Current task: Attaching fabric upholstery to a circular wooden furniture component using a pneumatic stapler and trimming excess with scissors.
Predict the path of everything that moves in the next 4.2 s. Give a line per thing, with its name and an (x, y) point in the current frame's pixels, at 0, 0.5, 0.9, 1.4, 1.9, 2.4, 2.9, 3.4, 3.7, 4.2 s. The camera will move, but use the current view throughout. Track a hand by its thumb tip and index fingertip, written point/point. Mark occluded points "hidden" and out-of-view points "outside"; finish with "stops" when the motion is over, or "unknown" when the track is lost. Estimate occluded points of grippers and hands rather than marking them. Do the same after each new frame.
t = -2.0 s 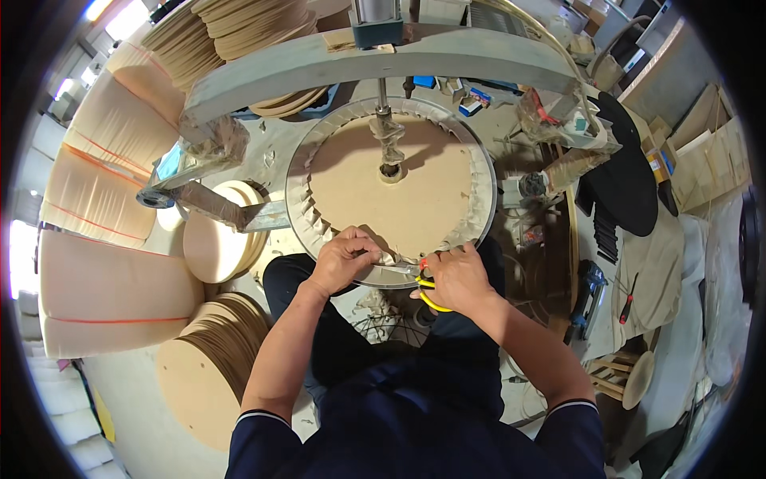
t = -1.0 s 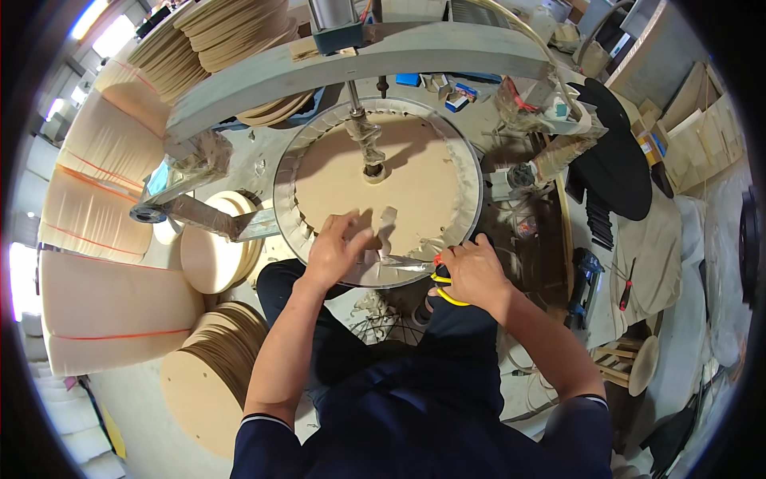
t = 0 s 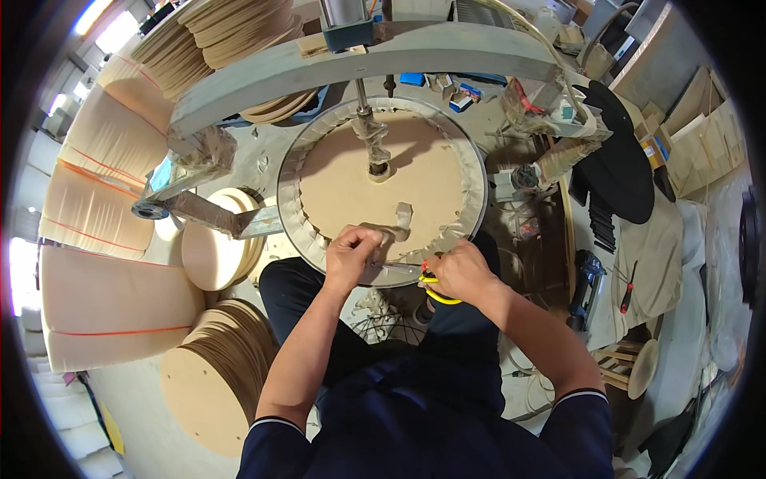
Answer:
beige fabric strip: (399, 225) (414, 225) (417, 221) (420, 222) (424, 218) (409, 217) (410, 217) (411, 214) stops
left hand: (380, 238)/(380, 240) (379, 253)/(376, 239) (381, 255)/(380, 254) (373, 238)/(374, 242) (388, 228)/(389, 233) (364, 262)/(360, 254) (370, 268)/(370, 260) (373, 266)/(371, 261) (375, 260)/(372, 258) (375, 242)/(376, 244)

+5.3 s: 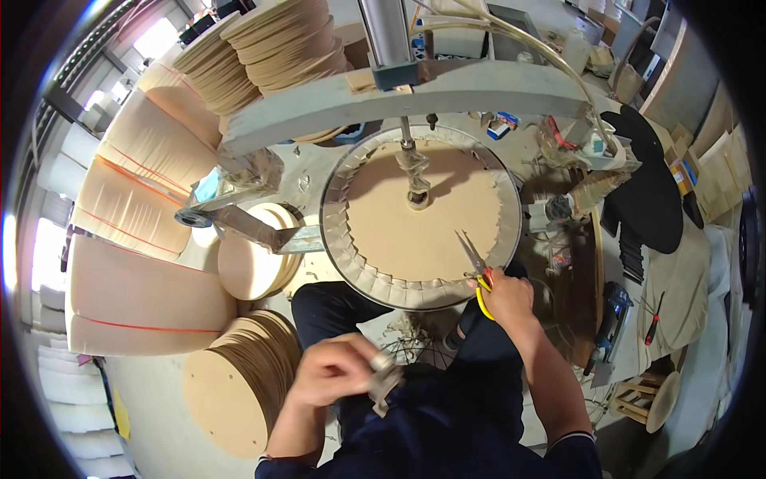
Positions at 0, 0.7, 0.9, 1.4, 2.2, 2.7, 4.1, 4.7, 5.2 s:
yellow-handled scissors: (480, 271) (481, 268) (490, 262) (466, 285) (482, 275) (455, 294) (451, 304) (462, 300) (465, 301)
long beige fabric strip: hidden hidden hidden hidden hidden (408, 286) (410, 268) (422, 259) (431, 254)
left hand: (366, 388)/(366, 383) (405, 330)/(402, 313) (408, 331)/(412, 303) (393, 290)/(396, 268) (388, 291)/(388, 273) (396, 289)/(396, 283) (405, 262)/(407, 259) (421, 250)/(422, 247) (435, 240)/(436, 237)
right hand: (471, 284)/(496, 283) (472, 277)/(496, 278) (481, 271)/(503, 270) (455, 295)/(479, 293) (474, 286)/(495, 279) (455, 312)/(471, 283) (446, 321)/(471, 304) (459, 315)/(480, 290) (462, 311)/(480, 295)

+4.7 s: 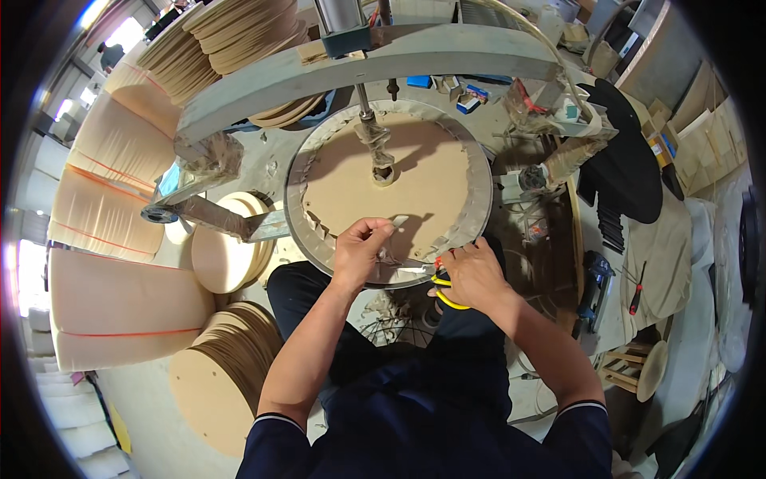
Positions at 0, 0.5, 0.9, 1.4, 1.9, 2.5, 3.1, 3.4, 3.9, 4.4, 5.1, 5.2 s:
yellow-handled scissors: (434, 277) (438, 278) (442, 274) (422, 273) (424, 274) (414, 277) (421, 279) (421, 277) (418, 278) (404, 280) (382, 284) (372, 282)
long beige fabric strip: (389, 237) (398, 231) (379, 237) (358, 243) (364, 249) (362, 244) (365, 243) (375, 243) (387, 229) (376, 229) (351, 215) (355, 216)
left hand: (388, 228)/(388, 225) (401, 217)/(403, 214) (356, 238)/(358, 228) (340, 231)/(347, 223) (362, 262)/(360, 246) (363, 257)/(359, 254) (363, 240)/(366, 246) (370, 239)/(372, 243) (382, 222)/(384, 225) (376, 208)/(379, 211) (363, 167)/(366, 173) (364, 171)/(367, 175)
right hand: (433, 292)/(452, 265) (436, 288)/(453, 271) (430, 281)/(443, 256) (420, 293)/(439, 263) (421, 297)/(442, 267) (410, 302)/(431, 273) (419, 302)/(438, 268) (420, 297)/(439, 272) (420, 293)/(436, 271) (404, 297)/(422, 274) (381, 292)/(400, 272) (372, 291)/(392, 270)

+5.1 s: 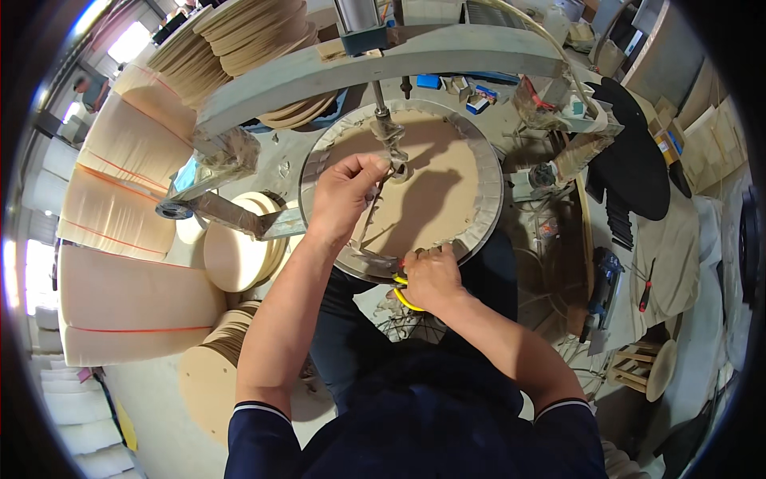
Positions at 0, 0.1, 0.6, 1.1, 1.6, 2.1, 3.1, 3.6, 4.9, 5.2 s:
yellow-handled scissors: (399, 278) (389, 276) (407, 318) (439, 311) (464, 305) (471, 284) (428, 268) (423, 273) (417, 281) (412, 283)
long beige fabric strip: (371, 206) (375, 208) (283, 216) (250, 305) hidden hidden hidden hidden hidden hidden
small beige fabric scrap: hidden hidden hidden hidden hidden hidden hidden (375, 256) (364, 267) (366, 275)
left hand: (383, 161)/(386, 166) (384, 164)/(386, 168) (230, 220)/(239, 206) (239, 311)/(237, 304) (377, 290)/(381, 271) (434, 296)/(435, 276) (367, 262)/(362, 255) (365, 258)/(362, 255) (359, 243)/(364, 245) (356, 252)/(361, 253)
right hand: (397, 287)/(416, 267) (389, 285)/(409, 265) (401, 332)/(424, 309) (425, 325)/(454, 315) (453, 315)/(478, 312) (456, 297)/(483, 298) (429, 283)/(443, 257) (420, 287)/(440, 262) (414, 293)/(434, 271) (408, 294)/(429, 276)

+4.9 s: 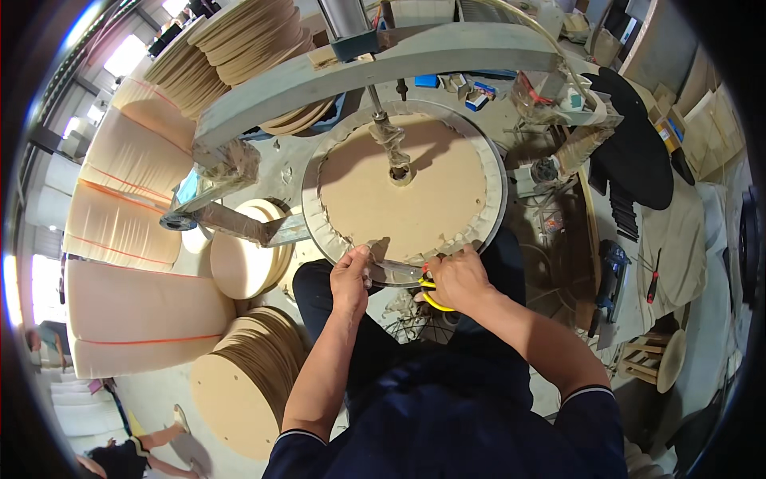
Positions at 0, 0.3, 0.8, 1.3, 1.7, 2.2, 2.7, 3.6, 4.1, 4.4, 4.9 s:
yellow-handled scissors: (423, 281) (418, 284) (471, 300) (453, 304) (416, 273) (396, 273) (414, 303) (613, 311) hidden hidden hidden
round black fabric sheet: (634, 141) (634, 141) (634, 141) (634, 141) (634, 141) (634, 141) (634, 141) (634, 141) (634, 141) (613, 116) (616, 127)
small beige fabric scrap: (369, 271) (372, 279) (283, 300) hidden hidden hidden hidden hidden hidden hidden hidden
small beige fabric scrap: hidden hidden hidden hidden (360, 251) (360, 251) (313, 268) hidden hidden hidden hidden
left hand: (363, 247)/(368, 248) (361, 255)/(365, 257) (293, 302)/(283, 294) (355, 253)/(351, 251) (356, 250)/(353, 250) (358, 248)/(356, 248) (295, 248)/(300, 247) (396, 260)/(386, 236) (388, 257)/(379, 239) (382, 262)/(373, 242) (388, 265)/(381, 242)
right hand: (420, 294)/(439, 272) (414, 296)/(435, 276) (458, 312)/(486, 306) (442, 316)/(466, 305) (415, 288)/(436, 264) (395, 285)/(419, 262) (410, 315)/(433, 291) (602, 307)/(610, 312) (628, 247)/(637, 242) (612, 163)/(629, 155) (632, 160)/(633, 161)

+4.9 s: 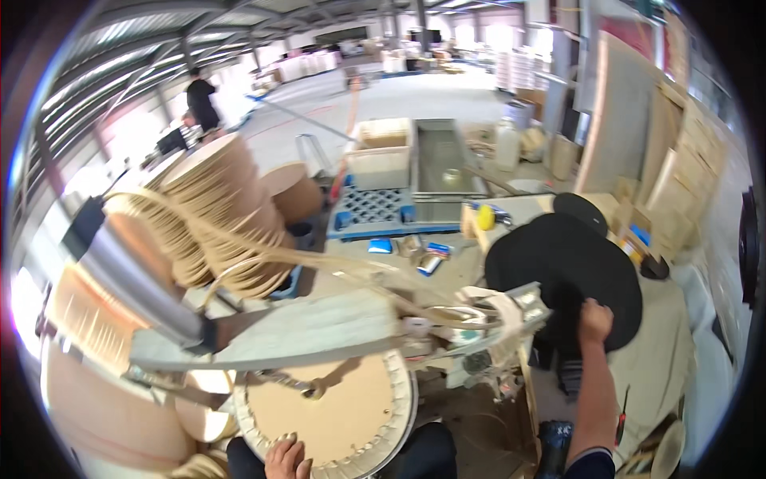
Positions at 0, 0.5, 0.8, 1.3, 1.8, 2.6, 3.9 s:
round wooden seat with beige upholstery: (323, 407) (323, 400) (328, 391) (327, 392) (323, 393) (308, 371) (308, 371)
round black fabric sheet: (565, 278) (594, 308) (515, 452) outside outside outside (319, 453)
left hand: (308, 460)/(299, 443) (319, 464)/(306, 445) (328, 458)/(316, 441) (340, 469)/(333, 452) (329, 470)/(324, 450) (261, 446)/(264, 444) (269, 453)/(271, 451)
right hand: (588, 303)/(590, 302) (633, 353)/(638, 343) outside/(561, 475) outside outside outside/(385, 476) (449, 443)/(459, 451)

